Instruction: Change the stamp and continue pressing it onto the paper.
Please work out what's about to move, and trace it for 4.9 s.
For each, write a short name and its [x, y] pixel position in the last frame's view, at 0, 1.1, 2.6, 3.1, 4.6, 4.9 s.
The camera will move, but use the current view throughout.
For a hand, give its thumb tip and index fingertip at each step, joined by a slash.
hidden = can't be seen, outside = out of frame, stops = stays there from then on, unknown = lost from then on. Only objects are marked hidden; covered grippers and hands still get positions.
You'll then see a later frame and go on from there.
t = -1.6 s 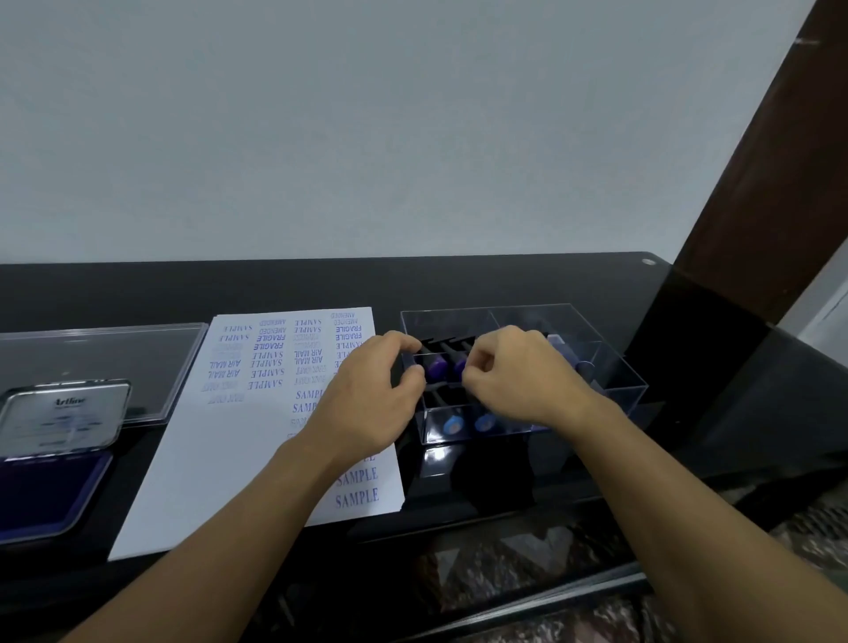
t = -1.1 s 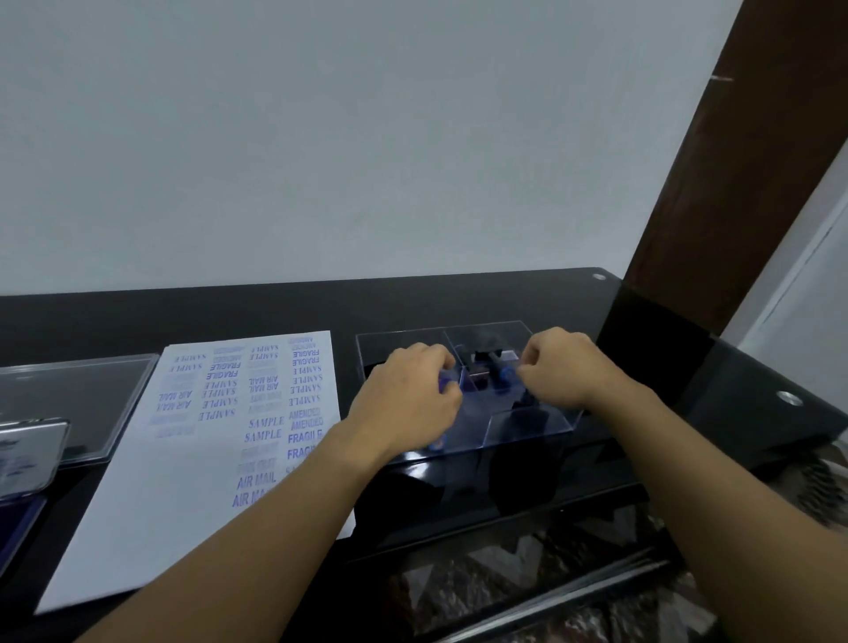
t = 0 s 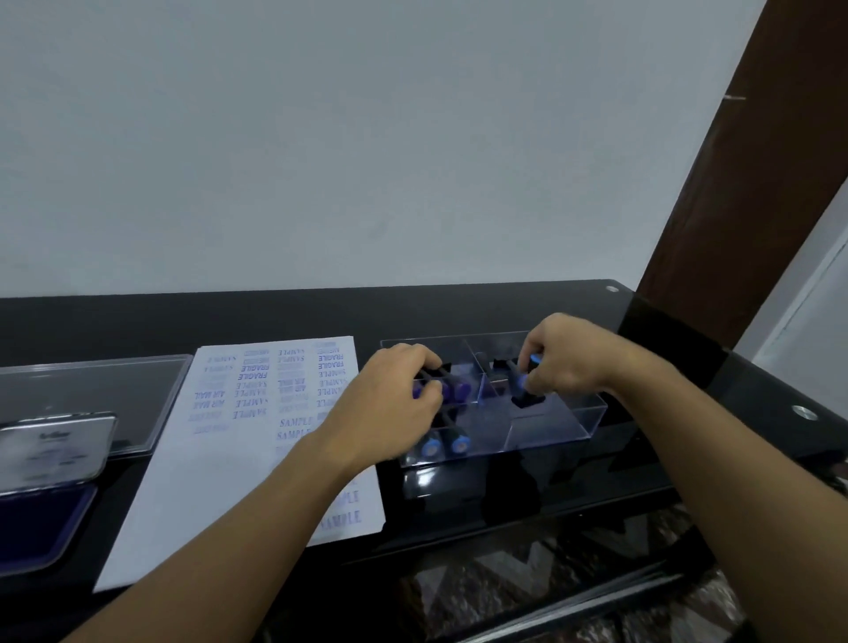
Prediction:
black stamp with blue cap: [529, 381] outside [231, 448] [279, 490] [166, 416] outside
left hand: [428, 375]/[437, 360] outside [130, 455]/[148, 418] [200, 502]/[218, 471] outside/[2, 434] outside
right hand: [530, 381]/[528, 378] outside [222, 454]/[228, 453] [274, 491]/[276, 486] [149, 416]/[159, 417] outside

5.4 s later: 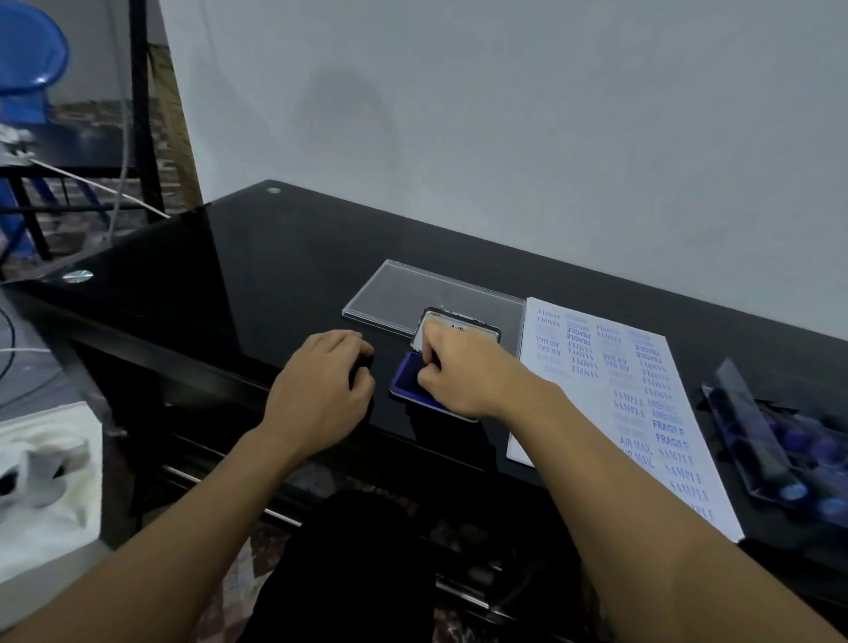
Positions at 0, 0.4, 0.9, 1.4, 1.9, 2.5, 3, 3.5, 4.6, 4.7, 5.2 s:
black stamp with blue cap: [431, 361] [433, 365] [494, 368] [656, 432] [643, 470] [640, 471] [650, 462] [724, 410] hidden hidden [838, 500]
left hand: [360, 366]/[367, 352] [361, 365]/[369, 350] [398, 347]/[407, 334] [575, 399]/[584, 383] [575, 434]/[584, 418] [577, 435]/[585, 419] [579, 420]/[588, 405] [621, 391]/[629, 378] [799, 442]/[791, 422] [800, 441]/[792, 421] [763, 406]/[758, 385]
right hand: [426, 366]/[429, 363] [430, 375]/[430, 366] [490, 376]/[485, 372] [659, 436]/[662, 435] [648, 472]/[654, 469] [646, 474]/[659, 470] [657, 442]/[669, 451] [728, 399]/[736, 399] outside outside outside

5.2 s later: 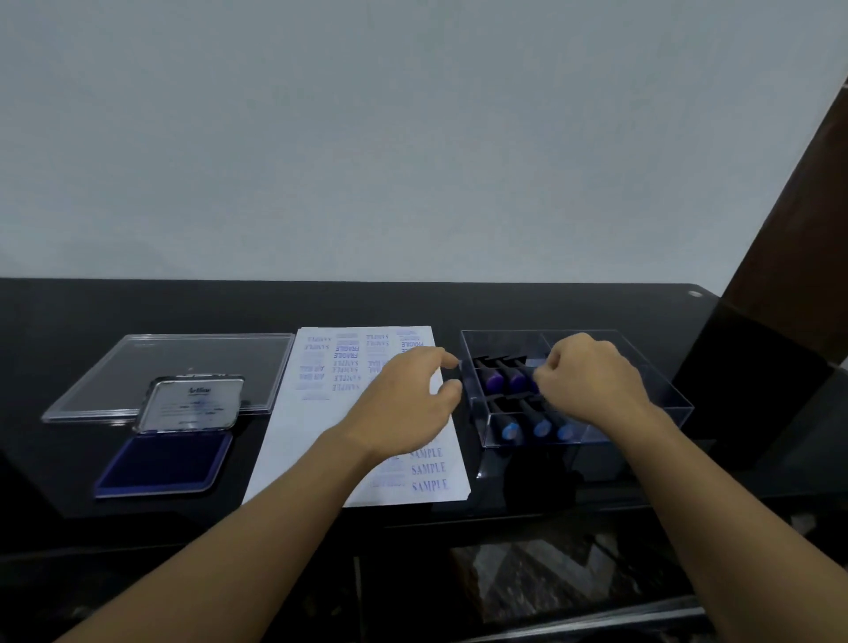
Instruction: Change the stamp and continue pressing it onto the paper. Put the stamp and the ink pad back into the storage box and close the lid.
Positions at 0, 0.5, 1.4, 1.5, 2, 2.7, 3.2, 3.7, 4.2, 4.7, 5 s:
Artline ink pad: [179, 434] [179, 434] [179, 434] [179, 434] [171, 446] [501, 349] [613, 385] [625, 406] [599, 411] stops
clear plastic lid: [179, 373] [179, 373] [179, 373] [179, 373] [179, 373] [179, 373] [179, 373] [179, 373] [179, 373] [179, 373] [205, 373]
left hand: [450, 372]/[453, 353] [191, 374]/[203, 358] [49, 407]/[78, 415] [69, 426]/[91, 422] [114, 469]/[128, 419] [459, 363]/[469, 332] [595, 368]/[614, 361] [622, 395]/[620, 379] [528, 359]/[528, 343] [189, 374]/[196, 367] [96, 368]/[104, 360]
right hand: [543, 366]/[549, 380] [326, 364]/[325, 355] [216, 397]/[219, 383] [206, 412]/[216, 393] [188, 431]/[210, 385] [535, 352]/[522, 324] [647, 381]/[632, 365] [668, 390]/[650, 387] [626, 358]/[613, 341] [352, 356]/[353, 356] [272, 359]/[276, 341]

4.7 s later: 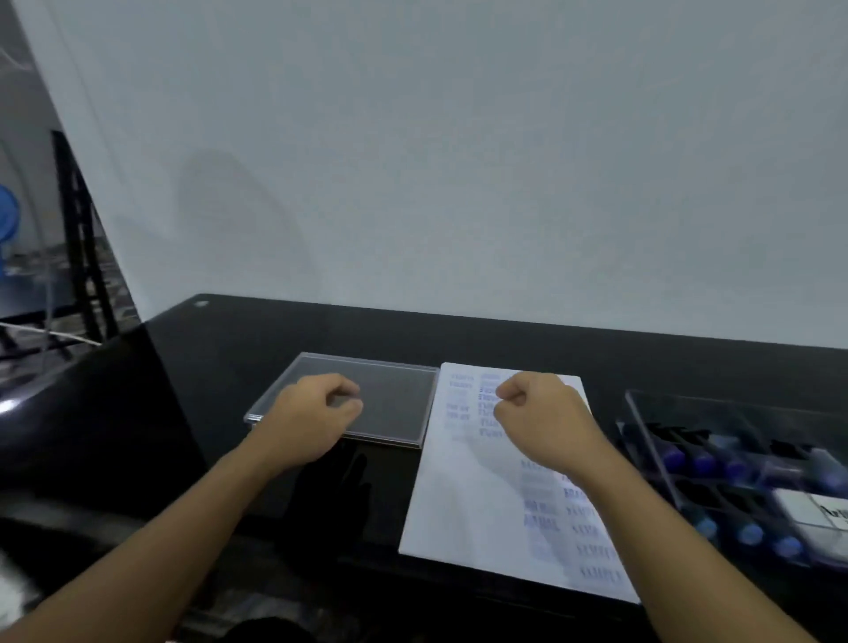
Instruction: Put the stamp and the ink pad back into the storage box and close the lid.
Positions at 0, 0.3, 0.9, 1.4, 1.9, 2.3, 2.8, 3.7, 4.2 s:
black stamp with blue cap: [774, 532] [774, 532] [774, 532] [774, 532] [774, 532] [774, 532] [774, 532] [774, 532] [691, 432]
Artline ink pad: [819, 520] [819, 520] [819, 520] [819, 520] [819, 520] [819, 520] [819, 520] [819, 520] [718, 421]
clear plastic lid: [355, 395] [357, 396] [345, 390] [430, 329] [629, 384] [769, 440] [758, 452] [758, 448] [697, 374]
clear storage box with stamps: [749, 475] [749, 475] [749, 475] [749, 475] [749, 475] [749, 475] [749, 475] [741, 480] [688, 401]
left hand: [356, 400]/[360, 393] [283, 383]/[288, 375] [260, 351]/[265, 348] [303, 302]/[314, 310] [537, 385]/[546, 352] [660, 443]/[707, 428] [676, 453]/[682, 428] [767, 502]/[732, 431] [686, 405]/[667, 366]
right hand: [509, 405]/[506, 403] [426, 395]/[427, 376] [406, 378]/[411, 355] [523, 319]/[520, 324] [786, 414]/[757, 371] outside outside [830, 480]/[806, 445] [741, 393]/[730, 379]

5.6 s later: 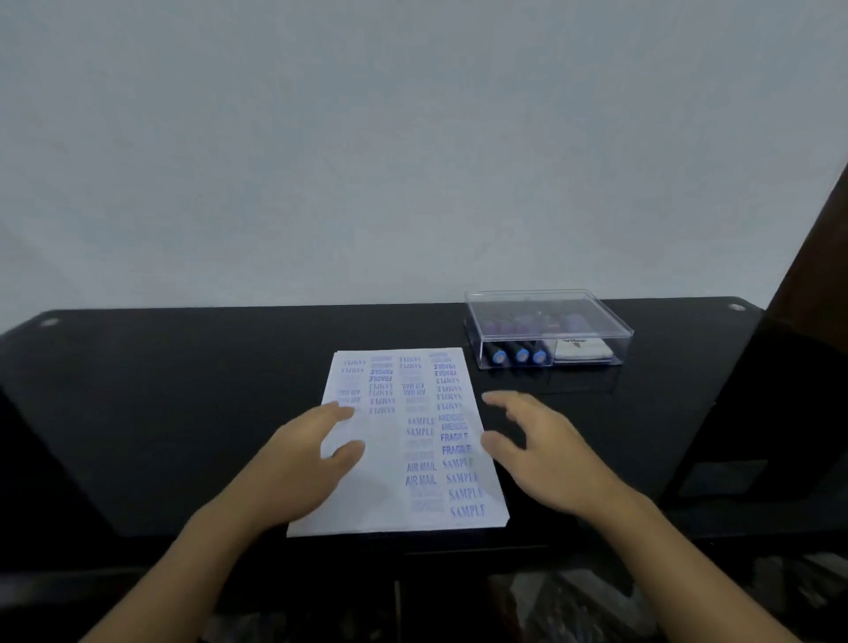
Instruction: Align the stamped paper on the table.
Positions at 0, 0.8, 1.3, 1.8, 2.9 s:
stamped white paper: [399, 431] [391, 428] [401, 385] [403, 357] [401, 357]
left hand: [359, 433]/[353, 396] [320, 516]/[313, 452] [342, 444]/[332, 402] [353, 407]/[345, 379] [354, 413]/[343, 377]
right hand: [484, 429]/[482, 388] [460, 508]/[464, 447] [459, 440]/[465, 397] [458, 402]/[464, 371] [449, 407]/[462, 372]

